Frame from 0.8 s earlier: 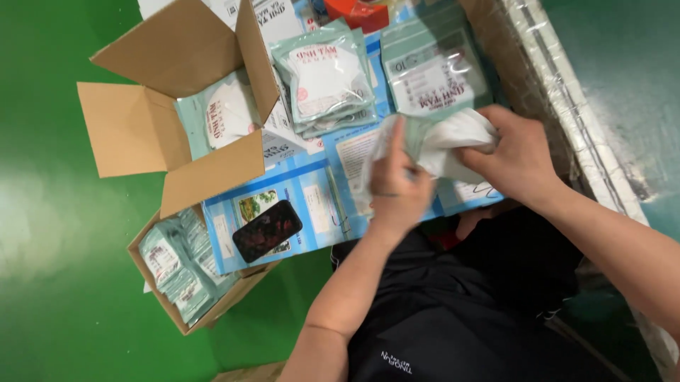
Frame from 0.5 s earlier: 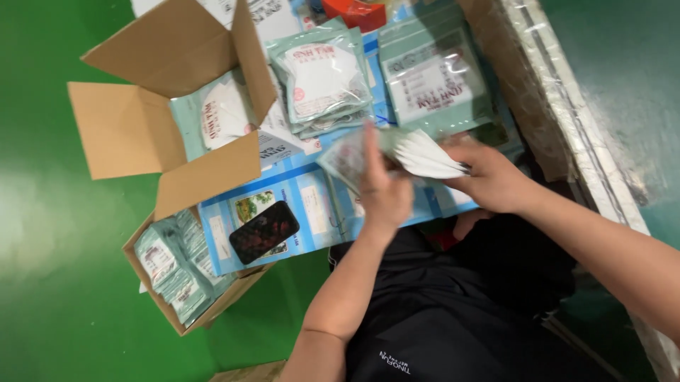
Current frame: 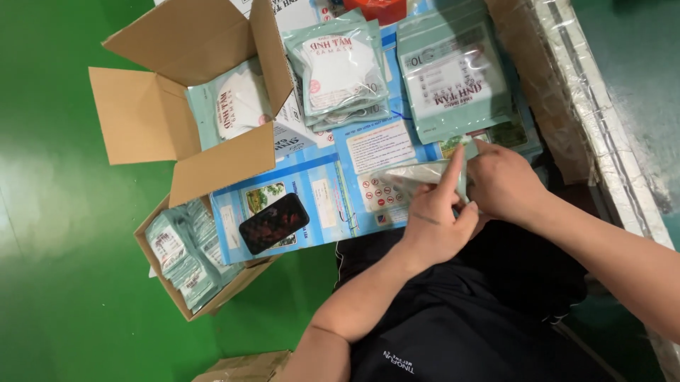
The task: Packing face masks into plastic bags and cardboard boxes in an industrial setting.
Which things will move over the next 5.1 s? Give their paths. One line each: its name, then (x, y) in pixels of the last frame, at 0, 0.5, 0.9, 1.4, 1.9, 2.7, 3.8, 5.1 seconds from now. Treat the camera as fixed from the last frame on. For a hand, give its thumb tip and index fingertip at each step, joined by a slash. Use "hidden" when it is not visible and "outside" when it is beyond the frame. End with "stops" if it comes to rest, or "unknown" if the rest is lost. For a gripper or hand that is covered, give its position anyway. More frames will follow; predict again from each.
green zip mask bag: (420, 183) (452, 225) (419, 203) (432, 215) (431, 214) (370, 179) (352, 174) (352, 174)
stack of white face masks: (423, 177) (456, 236) (422, 217) (430, 229) (437, 227) (370, 188) (349, 183) (349, 183)
left hand: (471, 209)/(458, 146) (451, 210)/(424, 160) (383, 174)/(391, 164) (430, 203)/(429, 201) (447, 210)/(440, 206) (361, 186)/(317, 157) (373, 195)/(352, 166) unknown
right hand: (474, 187)/(474, 175) (462, 220)/(462, 213) (455, 190)/(430, 157) (445, 217)/(454, 204) (451, 215)/(457, 205) (456, 174)/(459, 131) (464, 187)/(456, 165) (469, 193)/(465, 185)

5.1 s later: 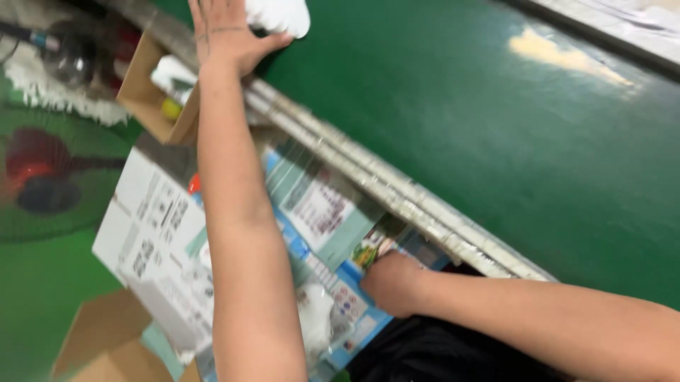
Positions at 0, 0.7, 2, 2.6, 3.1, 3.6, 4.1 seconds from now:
stack of white face masks: hidden (299, 188) (335, 325) (321, 256) (337, 231) (311, 279) (331, 312)
green zip mask bag: (319, 207) (319, 207) (319, 207) (299, 215) (323, 223) (309, 288) (301, 297)
right hand: (387, 303)/(382, 292) (363, 297)/(351, 276) (347, 331)/(319, 303) (322, 260)/(323, 243) (335, 247)/(336, 229) (331, 306)/(321, 273) (338, 318)/(331, 299)

